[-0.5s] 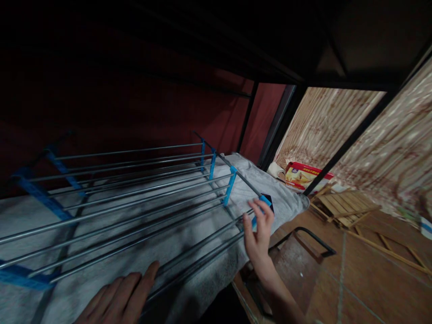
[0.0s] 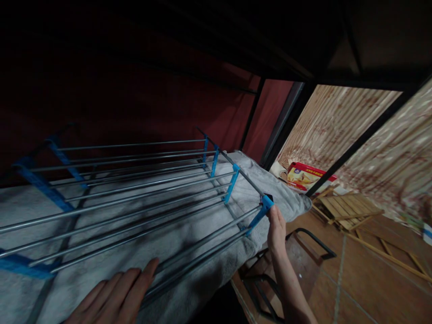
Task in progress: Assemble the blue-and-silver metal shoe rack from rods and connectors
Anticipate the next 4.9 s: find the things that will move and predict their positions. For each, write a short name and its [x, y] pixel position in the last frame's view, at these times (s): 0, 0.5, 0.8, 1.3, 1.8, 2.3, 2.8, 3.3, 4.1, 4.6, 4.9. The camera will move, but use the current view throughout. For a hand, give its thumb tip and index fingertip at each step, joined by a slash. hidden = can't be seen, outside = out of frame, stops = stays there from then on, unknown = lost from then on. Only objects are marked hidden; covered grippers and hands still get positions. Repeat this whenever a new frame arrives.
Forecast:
silver metal rod: [191, 248] [195, 246] [198, 244] [195, 248] [194, 250] [167, 268] outside [115, 316] [136, 288] [158, 275] [144, 291]
blue-and-silver shoe rack frame: [149, 207] [150, 208] [152, 205] [152, 208] [151, 210] [151, 218] [151, 218] [155, 222] hidden hidden hidden
right hand: [272, 209]/[266, 203] [270, 209]/[263, 205] [269, 209]/[262, 207] [271, 209]/[259, 206] [272, 209]/[262, 202] [212, 257]/[199, 237] unknown

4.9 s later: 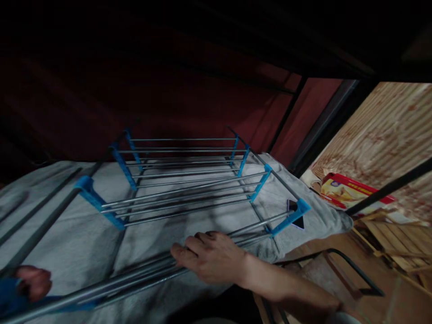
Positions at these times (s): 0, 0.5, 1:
silver metal rod: [186, 255] [190, 249] [177, 258]
right hand: [179, 267]/[173, 251] [185, 256]/[170, 247] [186, 260]/[169, 252]

